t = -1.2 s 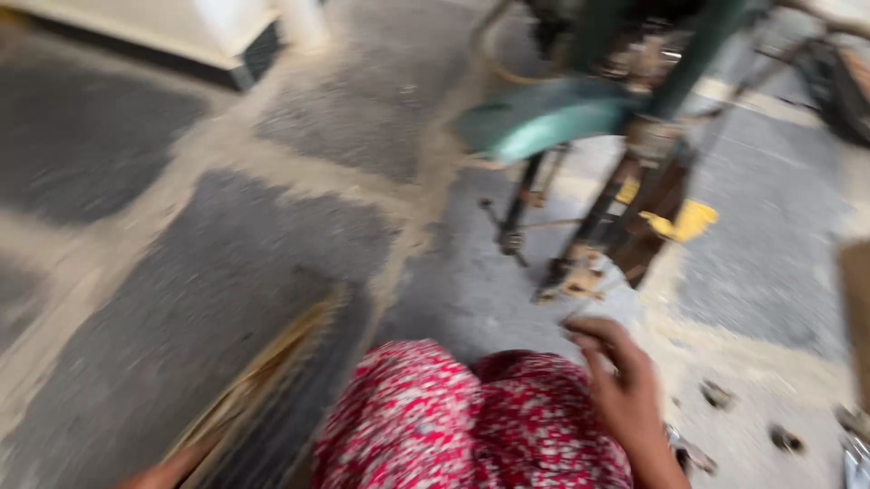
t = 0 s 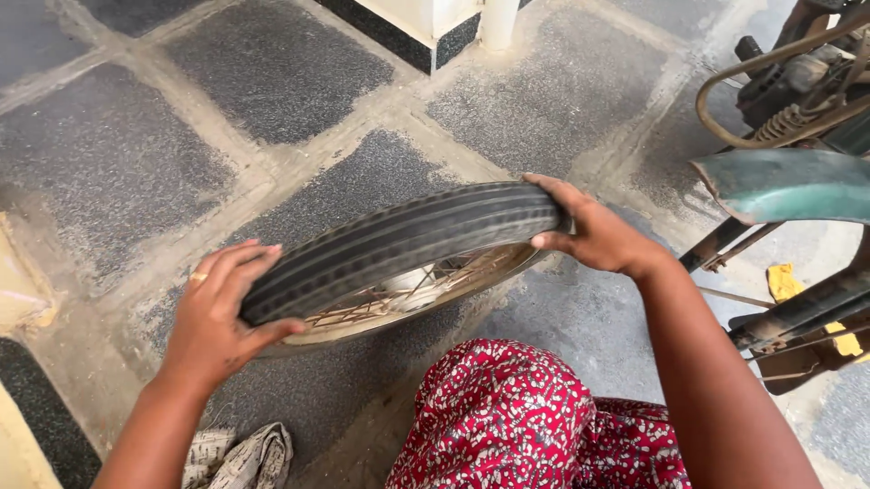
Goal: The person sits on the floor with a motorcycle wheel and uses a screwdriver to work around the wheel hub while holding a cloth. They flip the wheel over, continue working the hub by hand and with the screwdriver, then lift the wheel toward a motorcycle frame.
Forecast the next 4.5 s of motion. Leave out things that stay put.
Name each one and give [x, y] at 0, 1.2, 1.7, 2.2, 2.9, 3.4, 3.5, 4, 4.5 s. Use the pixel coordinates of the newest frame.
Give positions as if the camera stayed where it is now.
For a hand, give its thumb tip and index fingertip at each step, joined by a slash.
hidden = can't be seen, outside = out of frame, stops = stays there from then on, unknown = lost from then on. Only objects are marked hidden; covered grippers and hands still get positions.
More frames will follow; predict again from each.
spoked motorcycle wheel with black tyre: [405, 265] [484, 248] [533, 254] [543, 261] [557, 263] [570, 270] [574, 272] [558, 289] [551, 292]
left hand: [307, 337]/[280, 253] [490, 266]/[498, 181] [503, 284]/[521, 175] [497, 283]/[494, 202] [500, 282]/[492, 202] [503, 303]/[531, 211] [504, 301]/[532, 213] [509, 325]/[528, 236] [503, 333]/[524, 244]
right hand: [530, 247]/[526, 176] [500, 254]/[526, 189] [578, 279]/[619, 226] [769, 294]/[809, 287] [729, 281]/[766, 298] [730, 275]/[770, 292] [730, 276]/[772, 292] [731, 295]/[786, 295] [680, 311]/[624, 277]

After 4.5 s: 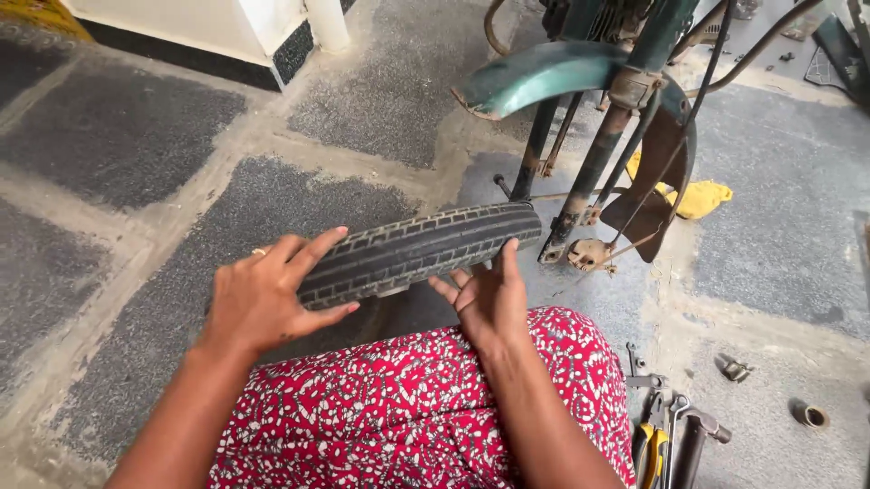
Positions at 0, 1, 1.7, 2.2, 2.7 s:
spoked motorcycle wheel with black tyre: [397, 261] [359, 255] [309, 267] [292, 281] [275, 291]
motorcycle front fork with green mudguard: [568, 76] [566, 79] [578, 100] [615, 117] [651, 123]
left hand: [357, 313]/[346, 227] [315, 264]/[290, 185] [248, 273]/[201, 211] [204, 307]/[151, 256] [177, 327]/[114, 290]
right hand: [515, 237]/[473, 224] [536, 110]/[539, 115] [587, 138]/[579, 139] [655, 161]/[633, 152] [711, 174]/[677, 150]

